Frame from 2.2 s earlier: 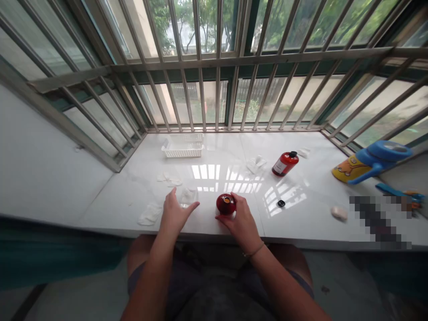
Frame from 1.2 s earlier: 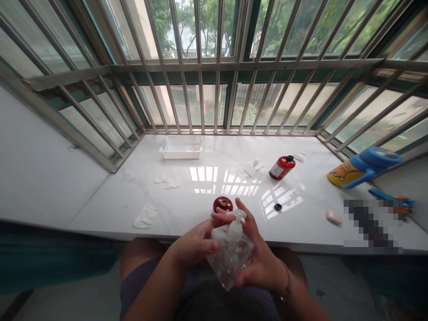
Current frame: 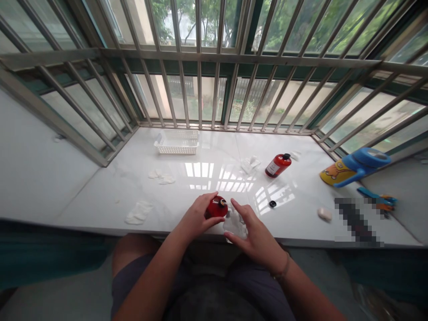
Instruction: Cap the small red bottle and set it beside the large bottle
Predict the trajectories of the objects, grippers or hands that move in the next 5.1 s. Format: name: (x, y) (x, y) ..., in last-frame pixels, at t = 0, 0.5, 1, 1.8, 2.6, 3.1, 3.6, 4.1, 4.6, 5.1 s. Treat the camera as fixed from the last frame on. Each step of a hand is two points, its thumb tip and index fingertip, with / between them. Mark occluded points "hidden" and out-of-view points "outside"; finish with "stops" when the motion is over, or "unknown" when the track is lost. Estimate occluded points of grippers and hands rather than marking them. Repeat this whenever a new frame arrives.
open red bottle: (217, 208) (215, 211) (216, 212) (214, 214) (214, 215) (213, 215) (209, 212) (199, 208) (196, 197) (189, 190)
clear square bottle: (235, 226) (234, 227) (234, 229) (234, 231) (232, 234) (231, 234) (235, 232) (247, 231) (233, 216) (229, 214)
white pump cap: (239, 224) (238, 222) (240, 225) (239, 228) (239, 235) (238, 235) (237, 224) (258, 213) (236, 211) (232, 208)
left hand: (222, 220)/(219, 194) (221, 223)/(218, 195) (222, 226)/(221, 196) (218, 229)/(218, 197) (219, 230)/(220, 199) (219, 232)/(219, 199) (216, 226)/(211, 196) (192, 203)/(193, 187) (204, 204)/(192, 186) (187, 194)/(176, 177)
right hand: (229, 232)/(231, 200) (227, 234)/(232, 208) (228, 236)/(232, 211) (228, 240)/(231, 212) (226, 242)/(228, 215) (226, 242)/(228, 212) (228, 243)/(243, 206) (254, 241)/(260, 199) (225, 223)/(233, 204) (225, 219)/(228, 203)

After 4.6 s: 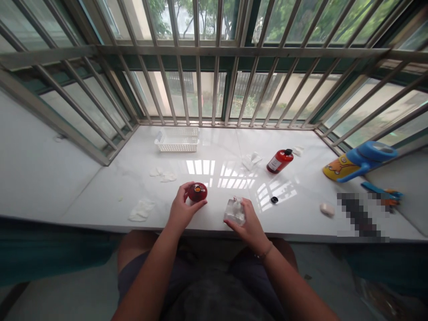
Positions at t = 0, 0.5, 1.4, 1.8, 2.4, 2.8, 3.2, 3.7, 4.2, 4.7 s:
open red bottle: (197, 193) (190, 187) stops
white pump cap: (237, 207) (233, 204) (230, 207) (231, 206) (229, 204) (231, 207) (231, 206) (231, 207) (232, 205) (225, 196)
left hand: (205, 200)/(193, 183) (188, 191)/(177, 174) (231, 221)/(227, 200) (232, 222)/(227, 200) (233, 225)/(228, 203) (232, 218)/(233, 203) (233, 212)/(233, 205) (232, 219)/(233, 205) (231, 212)/(232, 205) (227, 202)/(225, 197)
right hand: (227, 219)/(235, 200) (226, 215)/(229, 199) (225, 211)/(234, 211) (231, 212)/(228, 204) (232, 219)/(235, 198) (229, 221)/(235, 197) stops

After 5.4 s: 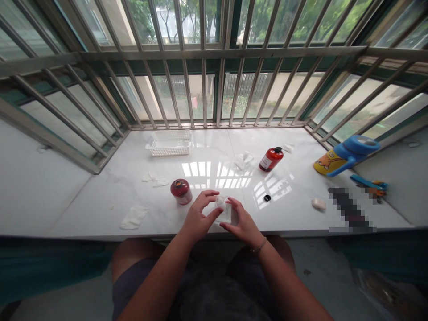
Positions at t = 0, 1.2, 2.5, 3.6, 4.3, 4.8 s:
clear square bottle: (224, 213) (222, 214) (224, 214) (255, 213) (259, 219) (265, 220)
white pump cap: (221, 202) hidden (158, 181) stops
crumpled white tissue: (134, 218) hidden (140, 219) (222, 214) (214, 178) (242, 186)
right hand: (221, 225)/(228, 198) (221, 224)/(228, 198) (224, 223)/(231, 201) (252, 219)/(270, 203) (256, 227)/(273, 210) (262, 229)/(279, 212)

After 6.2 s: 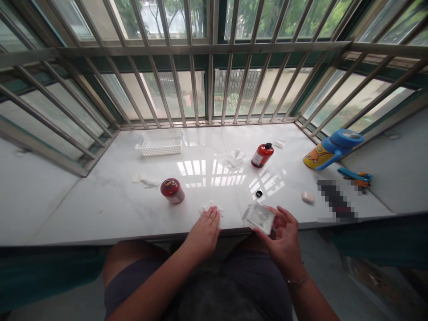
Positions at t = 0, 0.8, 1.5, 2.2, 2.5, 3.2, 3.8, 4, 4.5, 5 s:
open red bottle: (173, 191) (173, 191) (173, 191) (173, 191) (173, 191) (173, 191) (174, 191) (176, 194) (174, 206) (179, 210)
clear square bottle: (259, 218) (246, 218) (216, 214) (206, 211) (206, 211) (206, 211) (206, 211) (208, 210) (209, 210) (208, 214)
crumpled white tissue: (211, 210) (181, 212) (134, 212) (125, 217) stops
left hand: (219, 231)/(221, 214) (189, 228)/(192, 214) (146, 215)/(146, 207) (182, 226)/(186, 222) (190, 231)/(196, 226) (179, 236)/(170, 201) (184, 197)/(169, 180) (186, 200)/(174, 187) (186, 216)/(172, 197) (186, 218)/(176, 196)
right hand: (256, 228)/(277, 209) (245, 228)/(262, 208) (218, 222)/(229, 198) (214, 224)/(225, 195) (241, 214)/(240, 193) (241, 228)/(201, 214) (220, 219)/(224, 200) (210, 220)/(217, 195) (207, 218)/(214, 200) (207, 225)/(213, 203)

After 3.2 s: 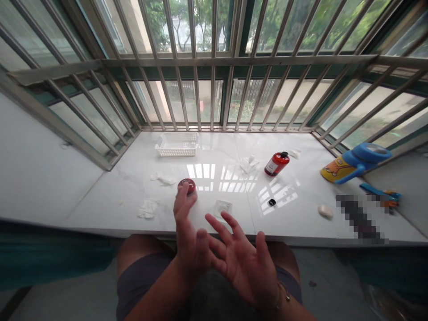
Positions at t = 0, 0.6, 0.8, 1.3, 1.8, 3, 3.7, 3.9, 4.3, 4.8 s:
open red bottle: (187, 187) (190, 190) (192, 193) (190, 204) (195, 208) (203, 219) (205, 222) stops
clear square bottle: (223, 210) (223, 210) (223, 211) (223, 212) (224, 215) (229, 217) stops
left hand: (203, 230)/(195, 197) (199, 197)/(186, 179) (201, 200)/(191, 186) (201, 215)/(189, 195) (201, 217)/(193, 195) (208, 234)/(206, 205) (212, 238)/(208, 208) (214, 238)/(209, 209) stops
right hand: (261, 231)/(220, 213) (234, 222)/(239, 204) (222, 222)/(230, 199) (220, 220)/(227, 203) (220, 226)/(227, 206) (228, 227)/(226, 202) (232, 228)/(222, 199) (234, 228)/(220, 198) stops

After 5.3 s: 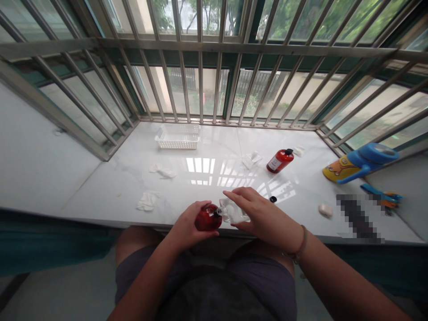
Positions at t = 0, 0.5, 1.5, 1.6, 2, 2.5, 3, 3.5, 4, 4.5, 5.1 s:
right hand: (239, 221)/(221, 193) (240, 220)/(221, 193) (242, 219)/(222, 194) (244, 219)/(222, 194) (244, 218)/(222, 194) (245, 217)/(221, 195) (245, 217)/(221, 195) (244, 217)/(221, 196) (244, 216)/(220, 196) (244, 214)/(221, 197) (241, 213)/(220, 197)

